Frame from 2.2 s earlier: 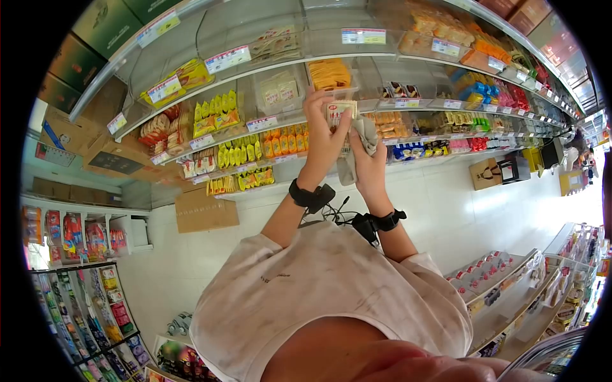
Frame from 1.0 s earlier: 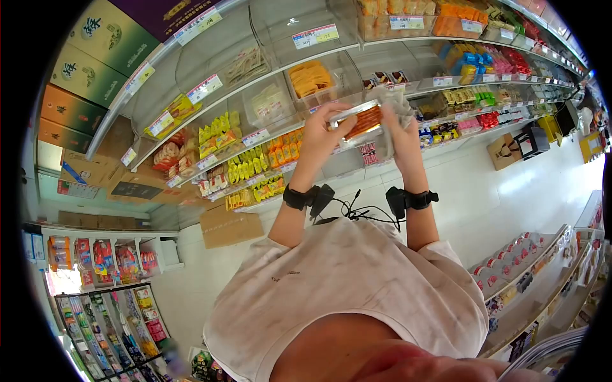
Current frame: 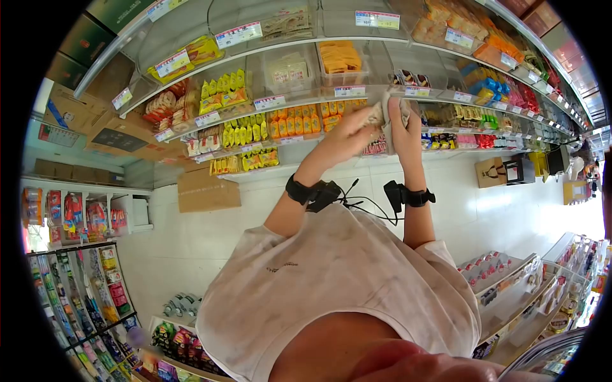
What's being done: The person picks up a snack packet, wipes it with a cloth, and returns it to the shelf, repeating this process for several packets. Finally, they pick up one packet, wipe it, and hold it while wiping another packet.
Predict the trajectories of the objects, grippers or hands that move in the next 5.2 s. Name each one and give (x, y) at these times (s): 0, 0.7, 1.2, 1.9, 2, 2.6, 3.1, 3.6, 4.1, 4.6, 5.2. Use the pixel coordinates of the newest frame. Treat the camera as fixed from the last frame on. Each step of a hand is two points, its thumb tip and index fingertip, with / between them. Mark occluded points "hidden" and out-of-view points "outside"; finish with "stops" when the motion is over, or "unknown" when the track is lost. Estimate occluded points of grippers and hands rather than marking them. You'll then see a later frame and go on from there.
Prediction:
grey cloth: (393, 117) (391, 124) (421, 124) (405, 124) (393, 116) (274, 95) (305, 102) (306, 65) (328, 23) (317, 34) (331, 48)
cream snack packet: (375, 117) (380, 98) (405, 119) (382, 109) (371, 101) (324, 105) (287, 111) (281, 74) (277, 39) (281, 15) (280, 17)
left hand: (377, 131)/(377, 110) (386, 93)/(399, 98) (418, 136)/(421, 128) (369, 107)/(359, 91) (348, 101)/(339, 86) (257, 102)/(276, 92) (272, 106)/(283, 103) (278, 55)/(279, 51) (280, 24)/(277, 14) (287, 7)/outside (295, 13)/(293, 3)
right hand: (389, 102)/(385, 104) (390, 131)/(394, 111) (422, 120)/(417, 112) (400, 116)/(397, 111) (386, 112)/(386, 103) (272, 116)/(272, 92) (298, 84)/(300, 90) (301, 49)/(305, 59) (317, 19)/(323, 14) (310, 23)/(315, 18) (334, 31)/(329, 33)

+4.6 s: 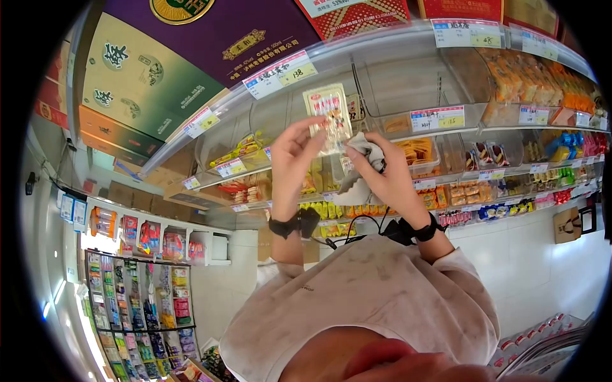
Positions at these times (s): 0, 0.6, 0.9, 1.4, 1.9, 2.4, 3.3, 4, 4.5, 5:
grey cloth: (361, 168) (380, 182) (344, 191) (305, 238) (331, 247) (379, 259) (420, 269) (413, 265) (434, 233) (355, 250)
left hand: (322, 133)/(322, 117) (334, 138)/(331, 120) (335, 217)/(329, 187) (290, 232)/(295, 230) (306, 259)/(307, 249) (376, 254)/(375, 245) (416, 253)/(412, 246) (414, 269)/(418, 254) (388, 233)/(408, 242) (353, 247)/(364, 233)
right hand: (351, 155)/(358, 142) (381, 160)/(379, 155) (345, 180)/(353, 175) (313, 230)/(316, 218) (357, 231)/(358, 225) (392, 254)/(403, 232) (442, 264)/(447, 249) (422, 266)/(438, 234) (430, 245)/(430, 239) (358, 255)/(358, 239)

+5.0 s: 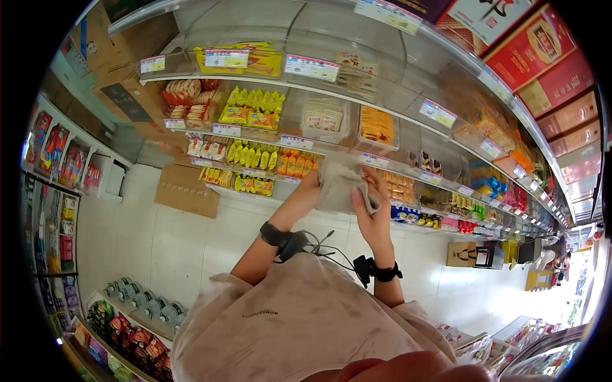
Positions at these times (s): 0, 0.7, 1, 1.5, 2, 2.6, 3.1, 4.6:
grey cloth: (342, 188) (317, 177) (348, 146) (318, 116) (324, 118) (379, 133) (322, 156) (412, 213)
cream snack packet: hidden hidden hidden hidden hidden (319, 121) hidden (413, 182)
left hand: (336, 186)/(346, 176) (312, 164)/(302, 167) (314, 144)/(311, 139) (327, 152)/(323, 127) (326, 137)/(324, 115) (320, 130)/(318, 121) (317, 171)/(322, 157) (417, 187)/(411, 179)
right hand: (355, 190)/(359, 174) (326, 172)/(326, 170) (341, 145)/(348, 137) (321, 122)/(319, 108) (328, 121)/(328, 111) (365, 133)/(373, 121) (329, 149)/(320, 144) (411, 213)/(423, 191)

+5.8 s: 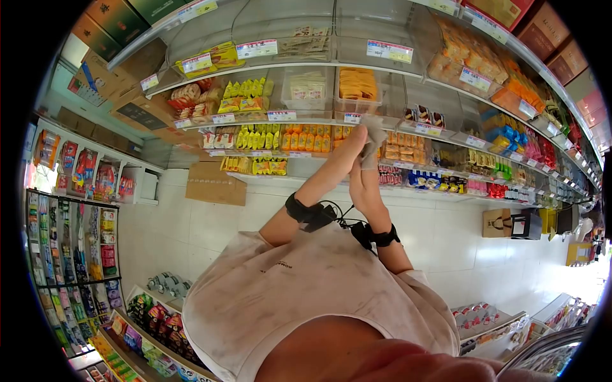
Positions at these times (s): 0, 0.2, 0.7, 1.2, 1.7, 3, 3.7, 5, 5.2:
grey cloth: (371, 141) (378, 126) (367, 126) (357, 122) (398, 138) (297, 140) (247, 126) (296, 54) (297, 51)
cream snack packet: (360, 146) (360, 150) (348, 119) (349, 134) (368, 131) hidden (249, 158) (300, 35) (302, 26)
left hand: (361, 127)/(376, 132) (370, 160)/(373, 135) (315, 122)/(311, 106) (342, 132)/(356, 122) (339, 124)/(343, 114) (284, 117)/(312, 121) (227, 156)/(237, 158) (288, 54)/(294, 43) (285, 46)/(288, 32)
right hand: (355, 154)/(362, 127) (361, 143)/(361, 130) (344, 133)/(349, 126) (342, 127)/(354, 105) (375, 139)/(388, 126) (289, 154)/(296, 123) (244, 133)/(251, 128) (296, 61)/(301, 25) (300, 62)/(301, 25)

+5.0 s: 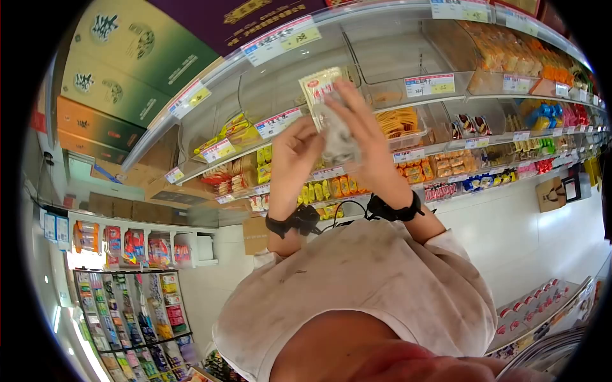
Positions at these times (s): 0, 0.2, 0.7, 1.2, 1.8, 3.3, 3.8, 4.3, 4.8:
grey cloth: (337, 138) (335, 131) (341, 160) (371, 149) (334, 131) (326, 209) (357, 201) (435, 191) (494, 212)
cream snack packet: (323, 95) (320, 80) (319, 69) (319, 84) stops
cream snack packet: hidden hidden hidden hidden hidden (294, 206) (315, 189) (411, 214) (475, 203)
left hand: (324, 135)/(325, 117) (314, 119)/(309, 98) (317, 72)/(318, 61) (340, 141)/(343, 138) (347, 145)/(344, 142) (293, 200)/(292, 193) (302, 203)/(291, 186) (425, 223)/(427, 205) (456, 212)/(441, 187)
right hand: (338, 142)/(330, 99) (341, 139)/(328, 96) (359, 164)/(339, 147) (372, 154)/(369, 149) (329, 131)/(341, 136) (322, 216)/(323, 205) (351, 212)/(352, 199) (423, 202)/(425, 181) (476, 221)/(481, 205)

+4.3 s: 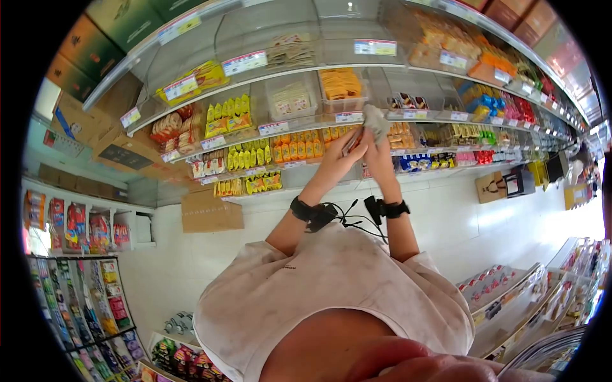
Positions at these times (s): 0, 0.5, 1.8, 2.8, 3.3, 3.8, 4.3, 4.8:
grey cloth: (375, 123) (430, 149) (444, 157) (395, 141) (358, 133) (329, 136) (309, 134) (311, 108)
cream snack packet: (353, 140) (411, 138) (417, 149) (367, 136) (337, 135) (305, 136) (277, 140) (266, 94)
left hand: (367, 142)/(367, 133) (394, 142)/(380, 122) (422, 150)/(414, 146) (349, 123)/(346, 119) (351, 124)/(358, 122) (311, 141)/(310, 130) (269, 137)/(273, 132) (270, 101)/(268, 92)
right hand: (364, 132)/(365, 117) (414, 156)/(418, 142) (437, 153)/(436, 144) (386, 145)/(387, 135) (343, 143)/(350, 117) (329, 116)/(324, 115) (298, 122)/(302, 114) (298, 98)/(299, 95)

